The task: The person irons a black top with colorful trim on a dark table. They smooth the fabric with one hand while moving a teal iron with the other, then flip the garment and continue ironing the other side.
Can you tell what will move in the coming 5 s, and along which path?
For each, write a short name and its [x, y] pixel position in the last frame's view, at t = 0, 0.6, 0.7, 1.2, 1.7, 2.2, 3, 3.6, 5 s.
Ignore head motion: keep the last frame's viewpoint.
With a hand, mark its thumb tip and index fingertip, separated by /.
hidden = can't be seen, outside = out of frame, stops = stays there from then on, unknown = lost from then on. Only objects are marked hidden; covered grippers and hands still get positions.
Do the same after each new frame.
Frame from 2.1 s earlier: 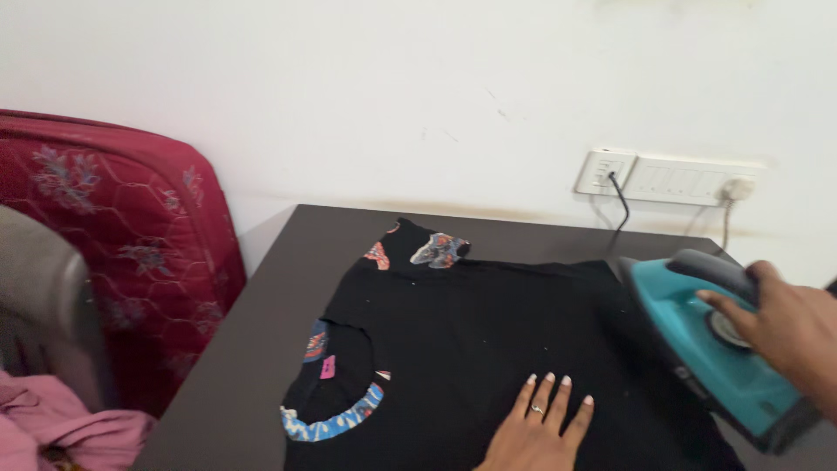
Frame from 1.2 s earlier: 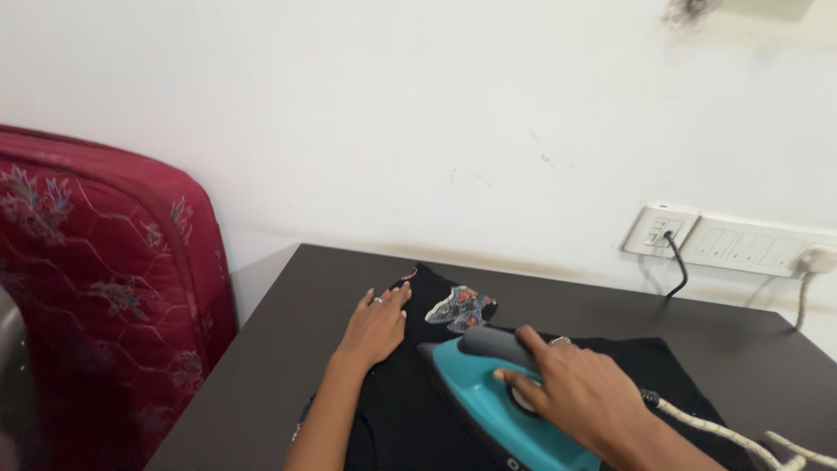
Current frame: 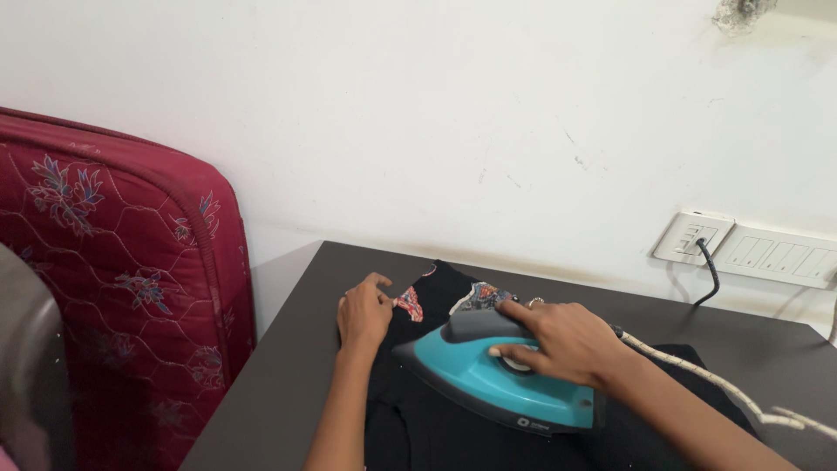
teal iron: [507, 369] [519, 345] [519, 344] [513, 329] [523, 312] [592, 341] [564, 333] [559, 416] [666, 461]
left hand: [387, 299]/[387, 284] [393, 300]/[398, 289] [412, 310]/[409, 294] [447, 325]/[427, 296] [445, 321]/[428, 294] [442, 319]/[426, 290] [460, 323]/[454, 295] [433, 295]/[437, 283] [439, 399]/[422, 357]
right hand: [495, 346]/[502, 304] [498, 307]/[526, 288] [497, 307]/[526, 287] [494, 292]/[521, 275] [501, 274]/[529, 266] [566, 297]/[599, 281] [541, 289]/[572, 273] [539, 382]/[563, 344] [692, 442]/[700, 417]

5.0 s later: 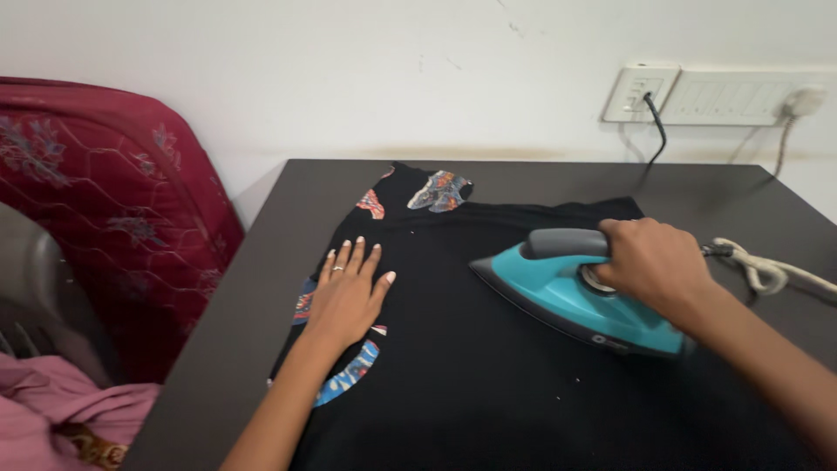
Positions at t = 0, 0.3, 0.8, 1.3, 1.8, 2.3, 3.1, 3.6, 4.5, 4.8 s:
teal iron: [582, 290] [565, 312] [545, 293] [516, 296] [496, 294] [486, 268] [459, 237] [450, 230] [429, 230] [429, 228]
left hand: [389, 275]/[373, 245] [383, 277]/[371, 247] [382, 276]/[368, 246] [380, 278]/[367, 247] [325, 247]/[332, 236] [337, 249]/[340, 232] [326, 236]/[343, 221] [328, 235]/[341, 222] [315, 219]/[336, 217] [334, 233]/[347, 224]
right hand: [601, 271]/[612, 250] [584, 287]/[582, 252] [566, 276]/[568, 245] [529, 275]/[535, 248] [513, 263]/[513, 236] [497, 245]/[507, 227] [474, 211]/[480, 197] [463, 207]/[466, 191] [441, 201]/[440, 182] [442, 203]/[440, 181]

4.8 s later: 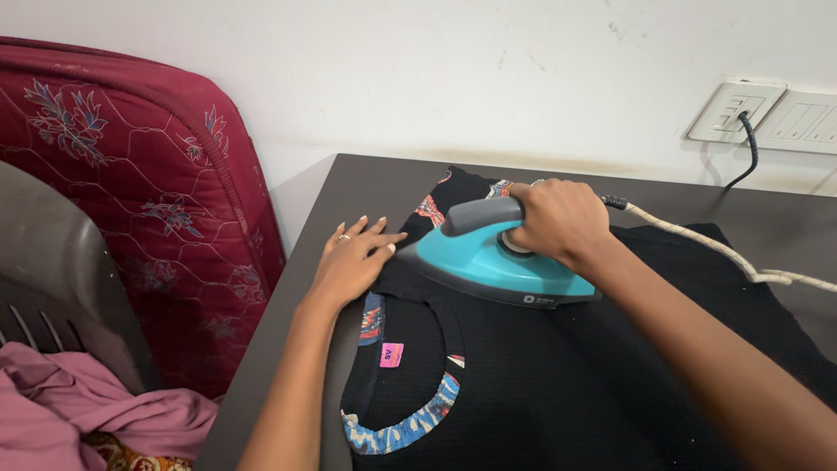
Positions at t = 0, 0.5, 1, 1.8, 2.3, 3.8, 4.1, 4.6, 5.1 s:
teal iron: [500, 255] [493, 273] [481, 269] [473, 308] [648, 435] [680, 341] [680, 339] [701, 317] [748, 313]
left hand: [390, 247]/[402, 238] [388, 247]/[401, 236] [385, 244]/[399, 232] [394, 251]/[398, 231] [394, 251]/[402, 229] [487, 279]/[473, 249] [531, 227]/[519, 219] [540, 220]/[535, 215] [575, 246]/[552, 232]
right hand: [519, 229]/[516, 204] [516, 248]/[514, 220] [501, 244]/[498, 226] [503, 276]/[489, 244] [694, 424]/[699, 349] [674, 288]/[711, 274] [678, 295]/[708, 279] [692, 263]/[730, 249] [743, 260]/[794, 271]

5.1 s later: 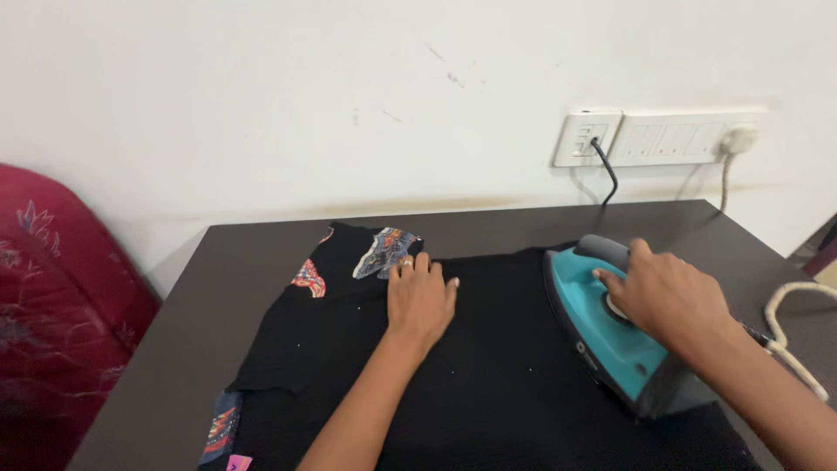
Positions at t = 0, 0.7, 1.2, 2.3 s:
teal iron: [612, 324] [638, 324] [684, 352] [629, 420]
left hand: [454, 282]/[433, 270] [457, 301]/[434, 265] [416, 317]/[399, 281] [356, 373]/[336, 332]
right hand: [597, 273]/[641, 275] [624, 274]/[670, 280] [669, 297]/[731, 305] [603, 353]/[651, 345]

